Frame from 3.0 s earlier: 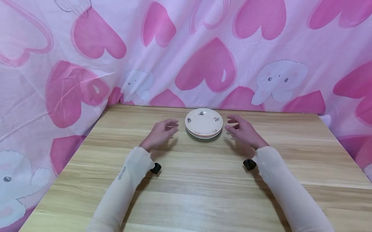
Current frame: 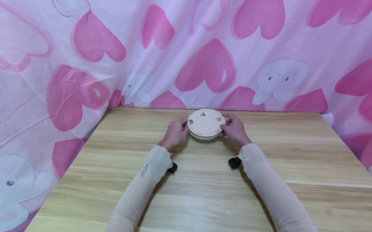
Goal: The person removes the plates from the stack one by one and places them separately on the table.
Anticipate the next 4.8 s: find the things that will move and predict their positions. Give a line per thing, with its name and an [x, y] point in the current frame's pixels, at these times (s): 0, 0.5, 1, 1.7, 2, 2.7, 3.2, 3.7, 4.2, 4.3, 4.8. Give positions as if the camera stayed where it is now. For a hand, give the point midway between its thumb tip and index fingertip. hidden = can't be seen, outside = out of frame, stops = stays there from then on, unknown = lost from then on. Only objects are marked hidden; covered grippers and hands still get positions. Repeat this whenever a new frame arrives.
white plate with small printed motifs: [206, 122] [208, 122] [209, 123] [213, 122] [213, 119] [218, 120] [219, 124] [223, 124] [227, 124] [228, 124] [230, 125]
right hand: [223, 120] [224, 120] [223, 124] [226, 123] [227, 120] [232, 120] [233, 123] [236, 124] [240, 125] [241, 125] [243, 125]

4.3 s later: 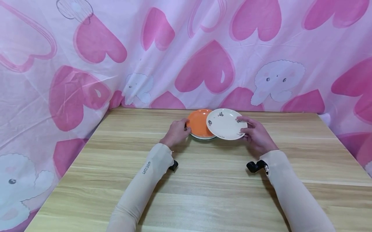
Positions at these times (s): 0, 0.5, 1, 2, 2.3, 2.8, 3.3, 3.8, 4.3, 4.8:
white plate with small printed motifs: [227, 124] [229, 124] [231, 125] [236, 125] [238, 124] [241, 124] [243, 123] stops
right hand: [240, 124] [242, 125] [245, 125] [249, 124] [252, 124] [254, 124] stops

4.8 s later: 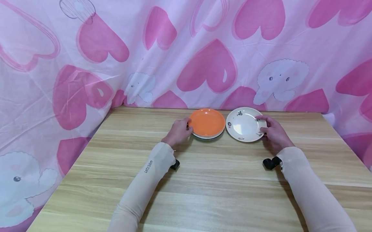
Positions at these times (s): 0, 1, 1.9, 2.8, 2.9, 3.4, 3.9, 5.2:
right hand: [259, 124] [260, 124] [260, 126] [260, 129] [260, 128] [262, 124] [261, 124] [240, 120]

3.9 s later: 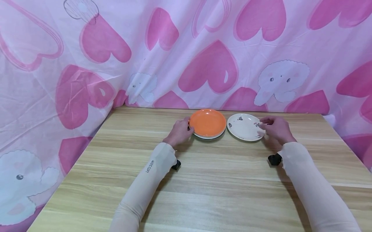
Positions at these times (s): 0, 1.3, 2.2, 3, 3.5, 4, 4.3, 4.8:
right hand: [262, 124] [241, 120] [225, 122] [220, 124] [221, 123] [223, 121] stops

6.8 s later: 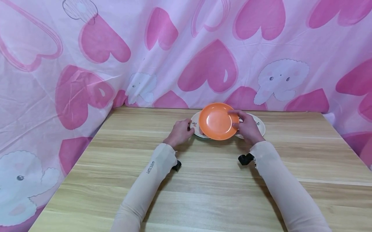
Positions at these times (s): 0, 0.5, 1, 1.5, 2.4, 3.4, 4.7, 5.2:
orange plate: [219, 121] [219, 122] [224, 122] [227, 121] [231, 122] [235, 123] [244, 125] [246, 127]
right hand: [232, 119] [233, 119] [237, 118] [242, 118] [246, 118] [249, 119] [258, 122] [260, 124]

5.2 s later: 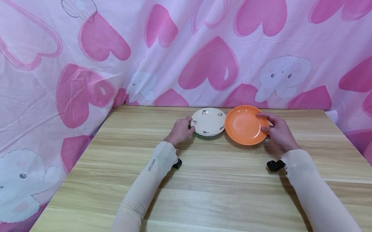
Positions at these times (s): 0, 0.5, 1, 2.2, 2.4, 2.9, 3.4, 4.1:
orange plate: [247, 125] [247, 127] [248, 129] [247, 133] [247, 133] [246, 136] [246, 137] [246, 140]
right hand: [261, 122] [262, 124] [262, 125] [260, 129] [260, 129] [260, 131] [259, 133] [259, 135]

